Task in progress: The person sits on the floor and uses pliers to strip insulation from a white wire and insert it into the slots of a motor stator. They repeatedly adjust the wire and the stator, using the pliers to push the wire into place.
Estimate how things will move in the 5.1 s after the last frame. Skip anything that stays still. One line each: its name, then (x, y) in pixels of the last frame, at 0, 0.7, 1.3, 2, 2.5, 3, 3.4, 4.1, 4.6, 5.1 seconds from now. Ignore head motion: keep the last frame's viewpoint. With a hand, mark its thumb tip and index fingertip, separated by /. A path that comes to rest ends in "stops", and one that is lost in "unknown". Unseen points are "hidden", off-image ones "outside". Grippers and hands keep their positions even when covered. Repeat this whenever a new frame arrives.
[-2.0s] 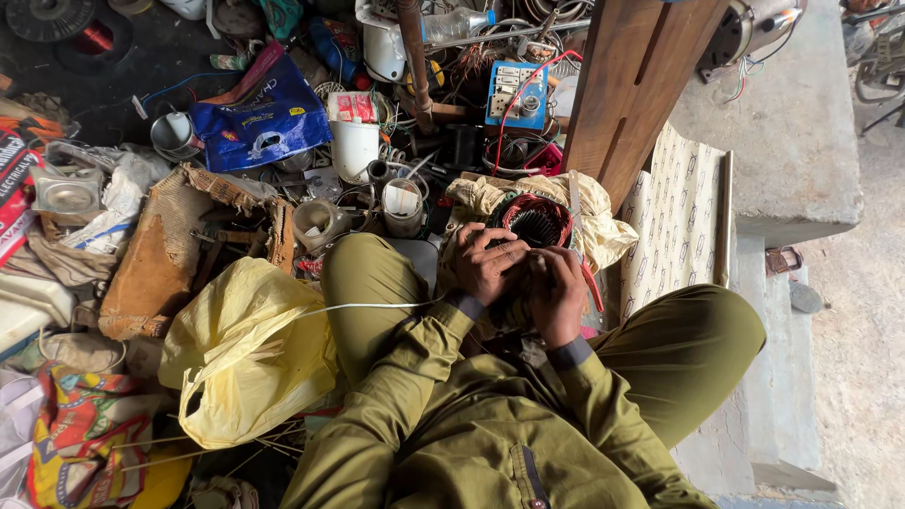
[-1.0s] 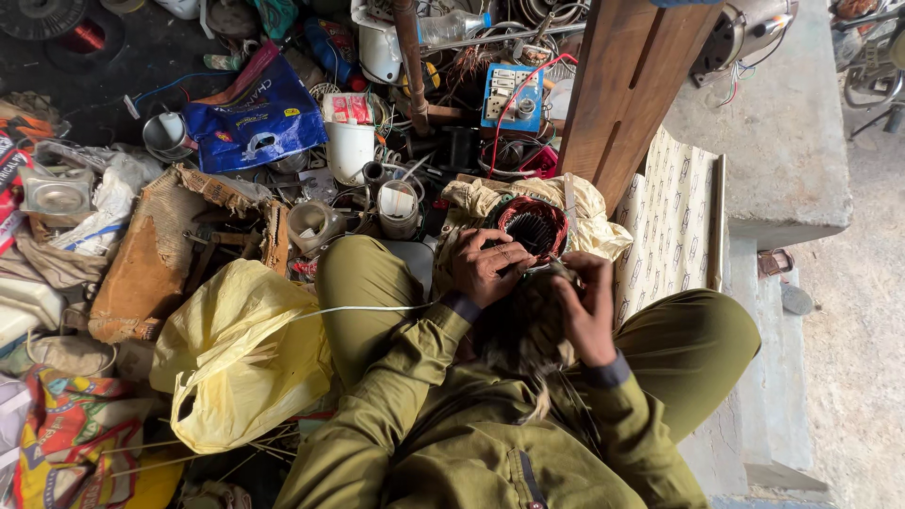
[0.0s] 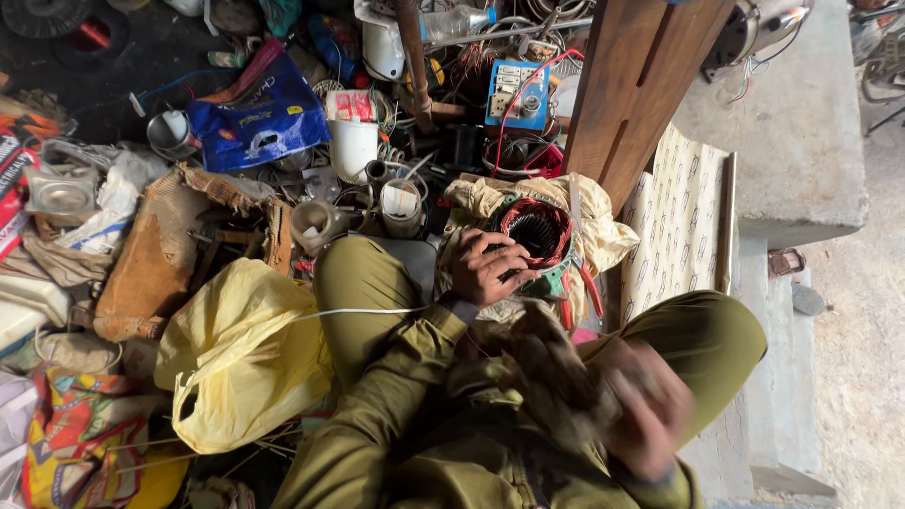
dirty olive-brown rag: (552, 370) (567, 302) (563, 297) (631, 293) (712, 290) (559, 302) (561, 300) (682, 304) (617, 320) (561, 298)
left hand: (538, 269)/(527, 263) (524, 257)/(521, 255) (565, 256)/(581, 234) (575, 257)/(577, 240) (571, 259)/(576, 240) (561, 255)/(561, 232) (565, 261)/(561, 231) (574, 262)/(560, 233) (570, 261)/(561, 236) (562, 257)/(557, 236)
right hand: (591, 393)/(619, 375) (575, 255)/(586, 231) (580, 248)/(579, 240) (666, 316)/(655, 311) (748, 276)/(766, 253) (571, 261)/(575, 240) (591, 252)/(586, 251) (715, 329)/(702, 315) (633, 275)/(630, 258) (580, 251)/(579, 245)

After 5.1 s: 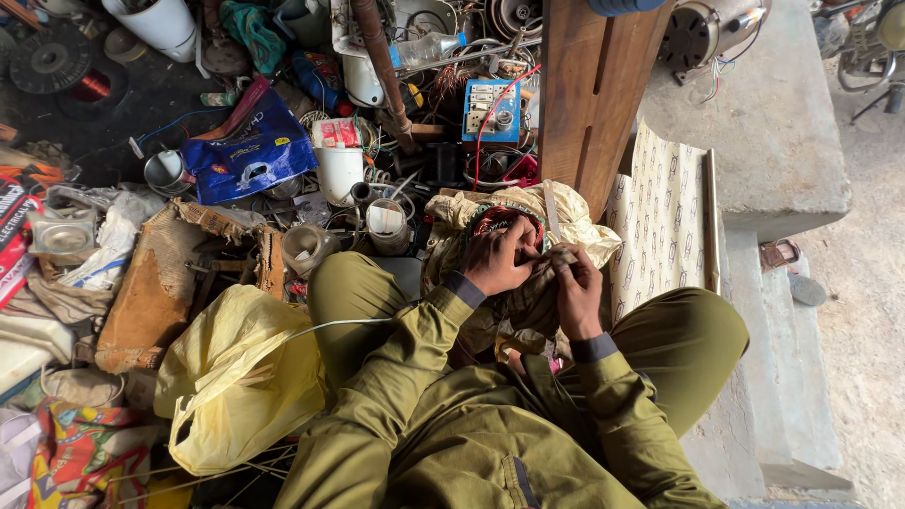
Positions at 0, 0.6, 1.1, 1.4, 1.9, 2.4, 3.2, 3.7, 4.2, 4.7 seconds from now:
dirty olive-brown rag: (537, 300) (709, 319) (671, 339) (636, 340) (621, 349) (601, 313) (565, 265) (587, 283) (719, 312) (540, 297)
left hand: (536, 260)/(528, 240) (542, 261)/(530, 240) (540, 233)/(543, 208) (531, 217)/(520, 185) (463, 261)/(452, 254) (561, 306)/(562, 296) (613, 289)/(609, 263) (461, 293)/(461, 271) (541, 258)/(554, 233) (549, 255)/(558, 217)
right hand: (552, 253)/(550, 247) (757, 337)/(799, 333) (735, 334)/(727, 306) (665, 307)/(656, 285) (623, 302)/(626, 290) (590, 281)/(596, 256) (559, 279)/(559, 249) (612, 241)/(614, 231) (806, 277)/(831, 272) (546, 275)/(557, 232)

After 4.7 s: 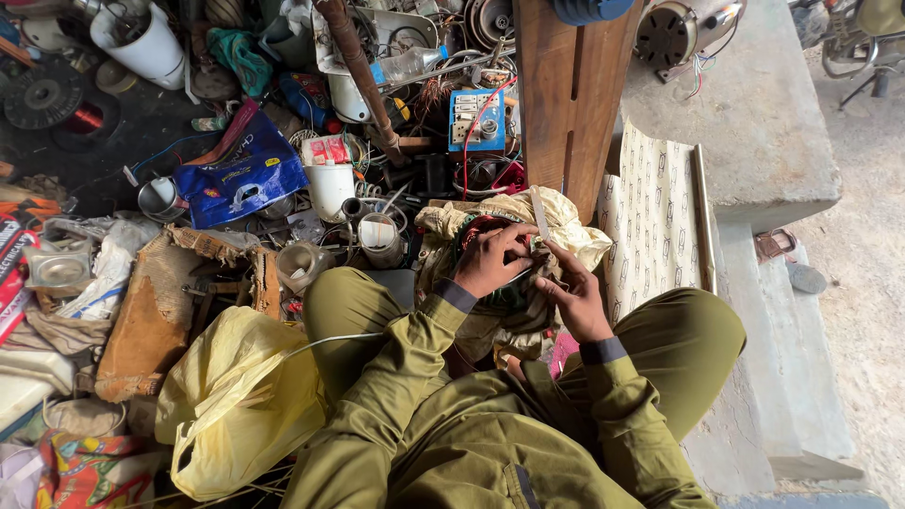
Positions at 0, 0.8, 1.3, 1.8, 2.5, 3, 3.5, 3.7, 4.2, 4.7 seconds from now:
dirty olive-brown rag: (530, 304) (528, 295) (607, 283) (531, 303) (629, 287) (789, 346) hidden hidden hidden hidden
thin copper lead wire: hidden hidden hidden hidden hidden hidden hidden (477, 258) (490, 274) (488, 272)
left hand: (536, 261)/(542, 224) (532, 259)/(541, 211) (543, 264)/(543, 213) (534, 257)/(539, 207) (544, 261)/(542, 199) (501, 302)/(496, 267) (491, 276)/(488, 271) (481, 271)/(478, 266) (474, 271)/(472, 262) (482, 279)/(475, 256)
right hand: (535, 281)/(543, 238) (532, 261)/(538, 243) (669, 235)/(667, 216) (540, 264)/(547, 233) (690, 258)/(704, 239) (859, 341)/(856, 329) (675, 336)/(677, 334) (732, 316)/(738, 314) (512, 292)/(508, 278) (493, 284)/(493, 273)

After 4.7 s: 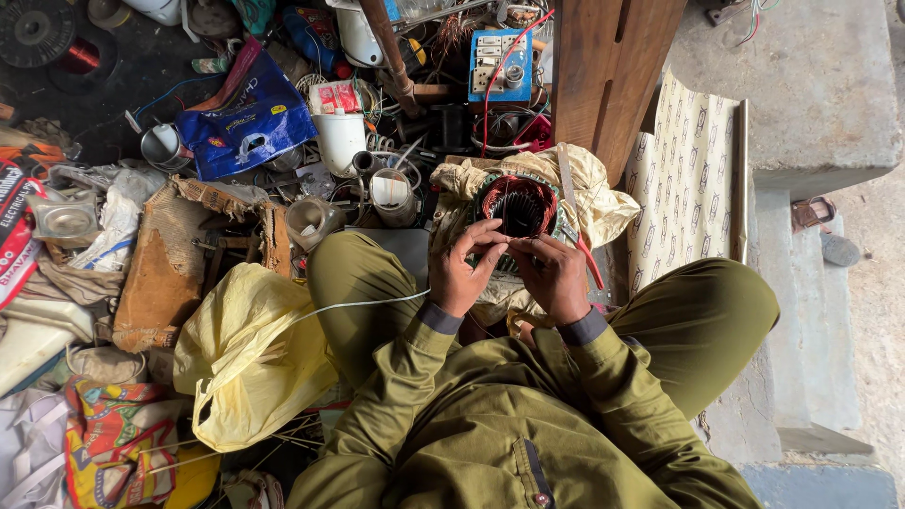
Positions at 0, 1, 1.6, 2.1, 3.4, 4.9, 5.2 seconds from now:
thin copper lead wire: (509, 239) (515, 248) (538, 256) (528, 229) (530, 230) (548, 228) (546, 221)
left hand: (503, 247)/(496, 222) (499, 238)/(477, 227) (514, 232)/(482, 244) (497, 242)/(480, 218) (526, 238)/(522, 230) (548, 225)/(541, 218) (521, 213)/(515, 208)
right hand: (514, 252)/(514, 241) (531, 263)/(532, 256) (574, 280)/(577, 273) (567, 236)/(565, 224) (536, 244)/(537, 228) (553, 236)/(552, 227) (571, 232)/(571, 223)

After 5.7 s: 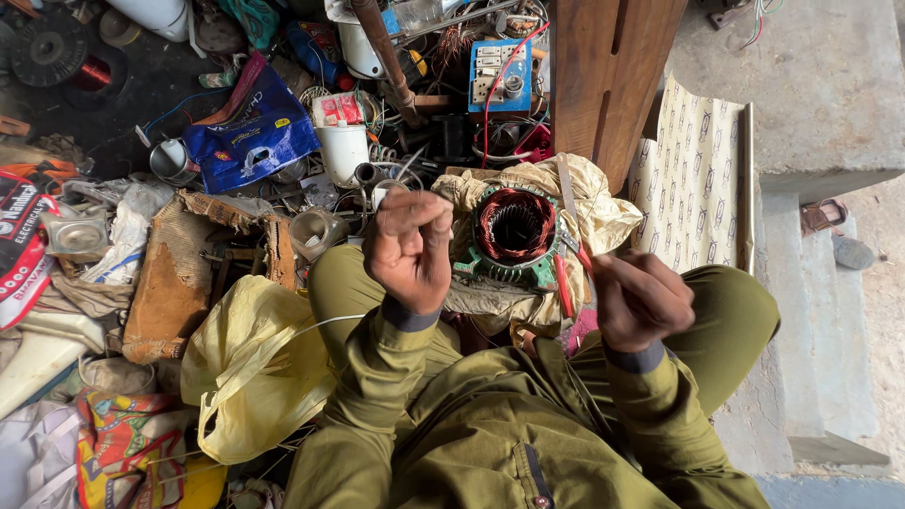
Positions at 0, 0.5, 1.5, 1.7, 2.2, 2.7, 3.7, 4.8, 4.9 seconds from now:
thin copper lead wire: (520, 238) (571, 231) (528, 245) (523, 251) (526, 254) (525, 254) (514, 262) (529, 245) (530, 243)
left hand: (453, 222)/(437, 216) (427, 496)/(394, 493) (525, 300)/(510, 288) (512, 277)/(509, 267) (514, 265)/(510, 262) (517, 264)/(510, 264) (501, 247)/(497, 239) (519, 254)/(519, 244) (521, 252)/(522, 242)
right hand: (600, 256)/(606, 254) (600, 239)/(605, 228) (546, 269)/(540, 251) (538, 270)/(539, 253) (534, 269)/(537, 247) (533, 268)/(536, 252) (535, 300)/(534, 289) (536, 252)/(538, 239) (536, 252)/(538, 238)

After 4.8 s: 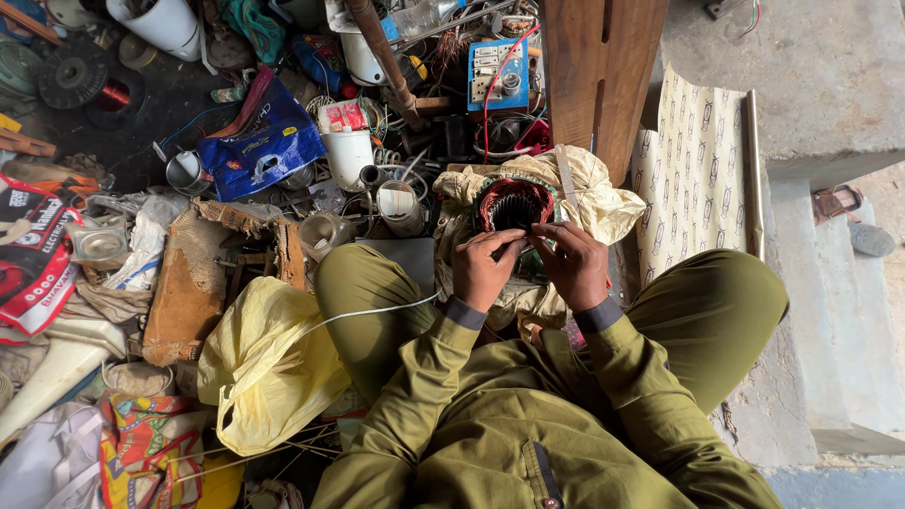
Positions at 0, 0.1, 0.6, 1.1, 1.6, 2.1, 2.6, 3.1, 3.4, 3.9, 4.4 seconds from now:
short white wire sleeve: hidden hidden hidden hidden hidden hidden hidden (501, 283) (502, 280) (522, 265) (519, 254)
left hand: (519, 242)/(518, 231) (521, 240)/(521, 229) (528, 244)/(525, 236) (481, 243)/(472, 234) (367, 283)/(374, 264) (500, 260)/(499, 240) (520, 247)/(520, 229) (486, 235)/(481, 214) (495, 275)/(501, 253) (489, 260)/(506, 250) (508, 249)/(506, 241)
right hand: (534, 238)/(536, 225) (534, 238)/(536, 224) (539, 243)/(533, 232) (552, 235)/(550, 230) (470, 351)/(464, 336) (411, 302)/(404, 291) (484, 327)/(470, 308) (533, 305)/(528, 294) (518, 300)/(516, 290) (535, 279)/(539, 265) (526, 273)/(525, 264)

